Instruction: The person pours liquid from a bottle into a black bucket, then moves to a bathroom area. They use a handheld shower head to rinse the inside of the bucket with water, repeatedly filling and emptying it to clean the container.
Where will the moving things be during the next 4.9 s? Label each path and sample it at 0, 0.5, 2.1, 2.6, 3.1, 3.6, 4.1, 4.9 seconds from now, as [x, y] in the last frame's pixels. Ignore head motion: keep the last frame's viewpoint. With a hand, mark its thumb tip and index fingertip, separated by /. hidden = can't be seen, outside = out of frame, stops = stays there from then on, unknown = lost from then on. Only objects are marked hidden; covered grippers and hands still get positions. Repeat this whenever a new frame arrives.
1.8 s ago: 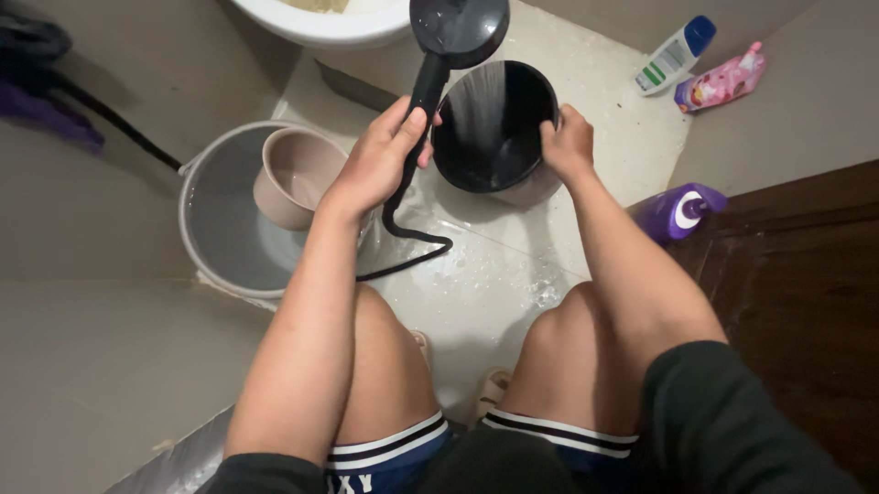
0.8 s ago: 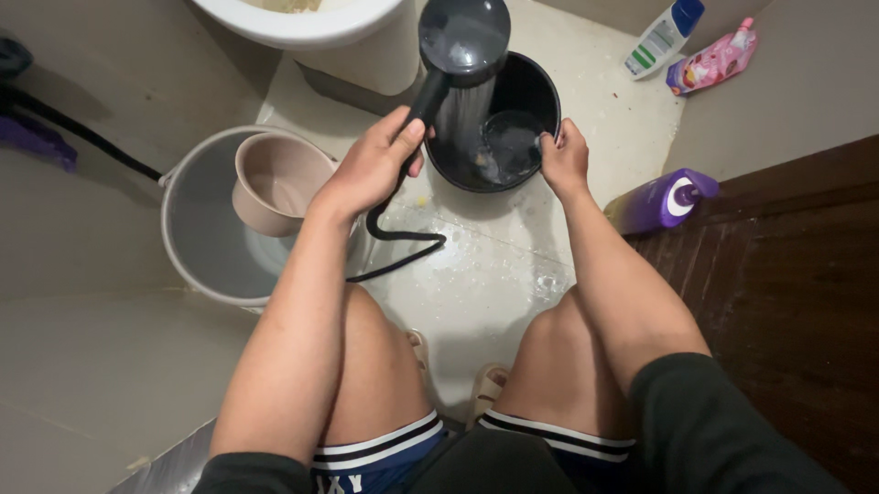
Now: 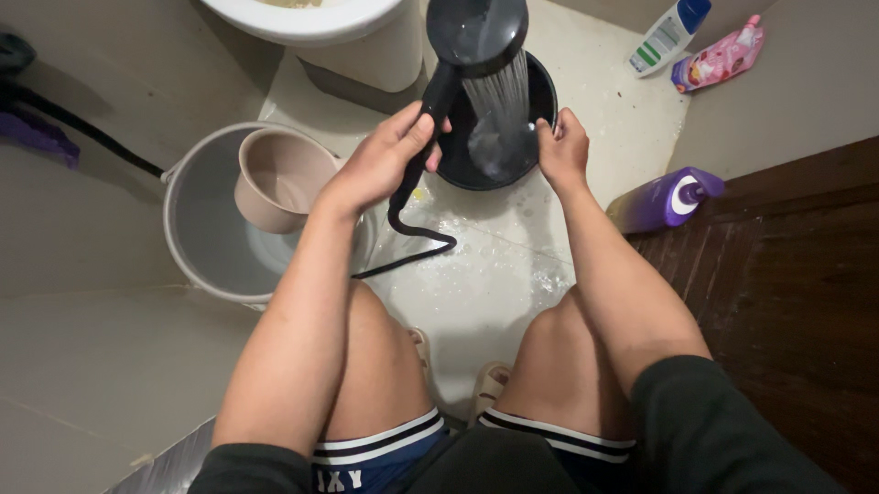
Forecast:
black handheld shower head: [461, 58] [453, 63] [407, 42] [404, 42] [419, 44] [461, 60] [467, 81] [475, 81]
small black bucket: [492, 123] [483, 123] hidden hidden [540, 44] [502, 120] [485, 148] [492, 157]
left hand: [433, 119]/[445, 133] [423, 125]/[433, 139] [388, 106]/[398, 121] [386, 107]/[397, 122] [395, 109]/[409, 124] [428, 122]/[440, 139] [435, 137]/[439, 155] [448, 134]/[459, 146]

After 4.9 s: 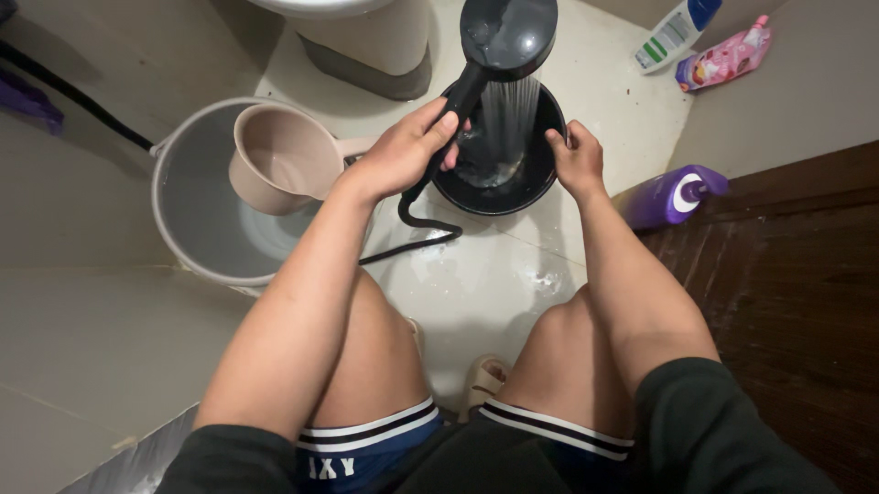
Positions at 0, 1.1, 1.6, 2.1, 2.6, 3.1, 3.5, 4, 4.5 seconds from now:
black handheld shower head: [488, 62] [479, 49] [478, 50] [498, 69] [507, 79] [503, 94] [484, 83] [444, 39] [422, 24]
small black bucket: [496, 147] [499, 140] [497, 141] [497, 140] [503, 133] [504, 131] [496, 133] [493, 126] [560, 70]
left hand: [457, 116]/[467, 130] [454, 105]/[465, 119] [454, 108]/[465, 120] [461, 123]/[471, 143] [467, 128]/[475, 152] [464, 137]/[459, 158] [448, 129]/[441, 143] [416, 103]/[419, 120] [396, 90]/[400, 109]
right hand: [548, 132]/[569, 148] [547, 131]/[568, 150] [544, 130]/[568, 148] [546, 130]/[569, 147] [560, 126]/[573, 145] [559, 123]/[575, 147] [547, 124]/[566, 146] [547, 93]/[559, 100] [579, 8]/[583, 12]

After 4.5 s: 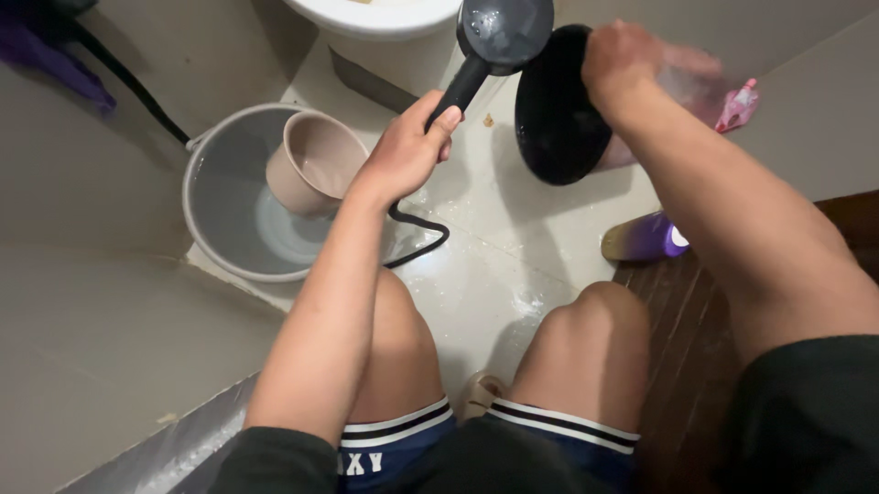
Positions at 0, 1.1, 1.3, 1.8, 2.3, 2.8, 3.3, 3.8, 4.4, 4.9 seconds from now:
black handheld shower head: [486, 55] [482, 47] [490, 51] [538, 86] [597, 112] [618, 133] [616, 131] [619, 130] [591, 98] [569, 88]
small black bucket: [591, 107] [607, 53] [595, 69] [531, 153] stops
left hand: [455, 110]/[453, 126] [451, 102]/[452, 122] [455, 106]/[459, 125] [495, 132]/[494, 152] [551, 154]/[536, 170] [576, 163]/[561, 177] [573, 162]/[560, 175] [575, 163]/[565, 175] [547, 136]/[534, 153] [527, 132]/[521, 150]
right hand: [604, 56]/[606, 59] [595, 44]/[606, 39] [609, 30]/[621, 24] [577, 156]/[577, 173] [666, 198]/[634, 197] [724, 217]/[681, 193] [717, 218]/[679, 194] [709, 217]/[672, 197] [661, 178]/[614, 184] [603, 109]/[540, 131]

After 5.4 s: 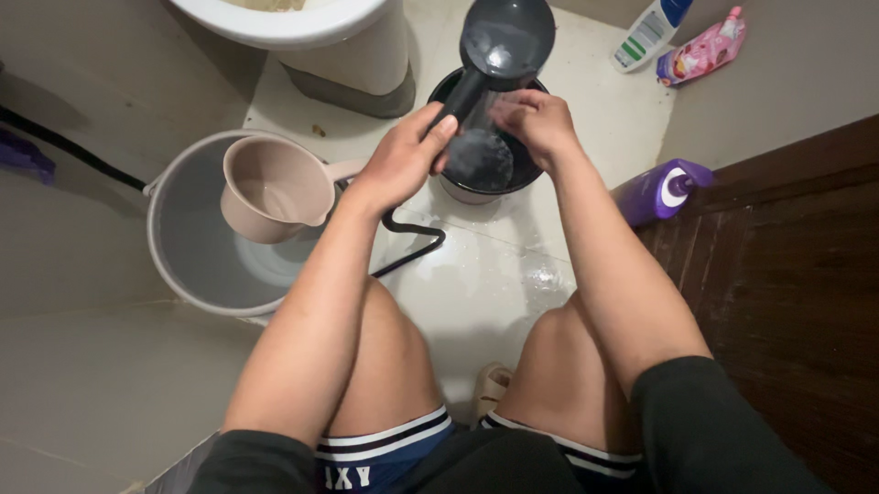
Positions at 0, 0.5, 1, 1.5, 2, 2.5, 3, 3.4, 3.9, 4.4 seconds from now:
black handheld shower head: [488, 66] [465, 67] [473, 64] [495, 84] [491, 88] [485, 70] [463, 80] [412, 49] [422, 55] [442, 66]
small black bucket: [488, 136] [488, 136] [488, 136] [488, 136] [488, 136] [488, 136] [476, 131] [467, 139] [465, 144] [481, 133]
left hand: [454, 119]/[450, 141] [436, 115]/[432, 140] [449, 116]/[454, 132] [462, 129]/[462, 148] [459, 131]/[454, 152] [459, 121]/[461, 140] [437, 129]/[429, 152] [395, 111]/[408, 128] [401, 112]/[414, 131] [413, 121]/[423, 142]
right hand: [509, 113]/[503, 100] [534, 110]/[530, 105] [579, 135]/[579, 133] [582, 141]/[574, 135] [568, 144]/[563, 139] [562, 149]/[561, 144] [532, 142]/[546, 142] [516, 120]/[530, 126] [524, 124]/[535, 132] [542, 119]/[549, 126]

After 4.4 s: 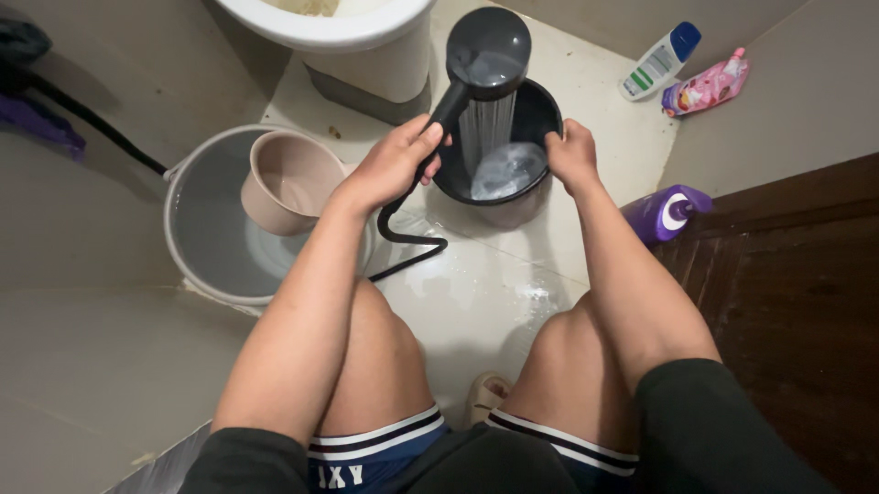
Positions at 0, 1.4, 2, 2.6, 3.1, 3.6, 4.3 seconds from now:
black handheld shower head: [471, 78] [461, 69] [452, 66] [468, 53] [513, 97] [495, 103] [513, 104]
small black bucket: [496, 145] [580, 61] [572, 51] [554, 87] [518, 139] [509, 147] [512, 148]
left hand: [440, 127]/[446, 148] [433, 121]/[440, 142] [429, 121]/[440, 135] [444, 114]/[456, 128] [472, 146]/[469, 162] [461, 146]/[453, 162] [476, 148]/[475, 167]
right hand: [554, 137]/[560, 144] [598, 34]/[586, 18] [618, 15]/[599, 7] [617, 88]/[627, 91] [567, 134]/[579, 157] [557, 136]/[570, 159] [561, 134]/[577, 157]

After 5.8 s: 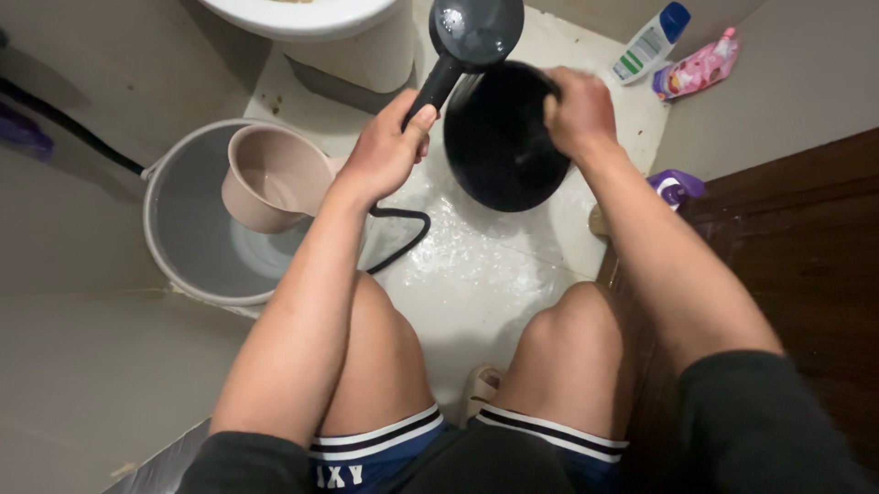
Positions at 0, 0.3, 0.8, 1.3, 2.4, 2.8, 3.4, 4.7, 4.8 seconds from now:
black handheld shower head: [460, 55] [463, 54] [457, 41] [444, 44] [585, 83] [723, 166] [741, 149] [783, 75] [789, 72]
small black bucket: [511, 136] [574, 83] [568, 58] [563, 33] [488, 129] stops
left hand: [432, 110]/[432, 125] [433, 108]/[435, 125] [432, 104]/[436, 121] [423, 104]/[428, 114] [550, 141]/[545, 124] [662, 204]/[660, 187] [588, 226]/[583, 222] [570, 191]/[550, 190] [547, 193]/[528, 192]
right hand: [555, 98]/[555, 89] [566, 60]/[559, 56] unknown

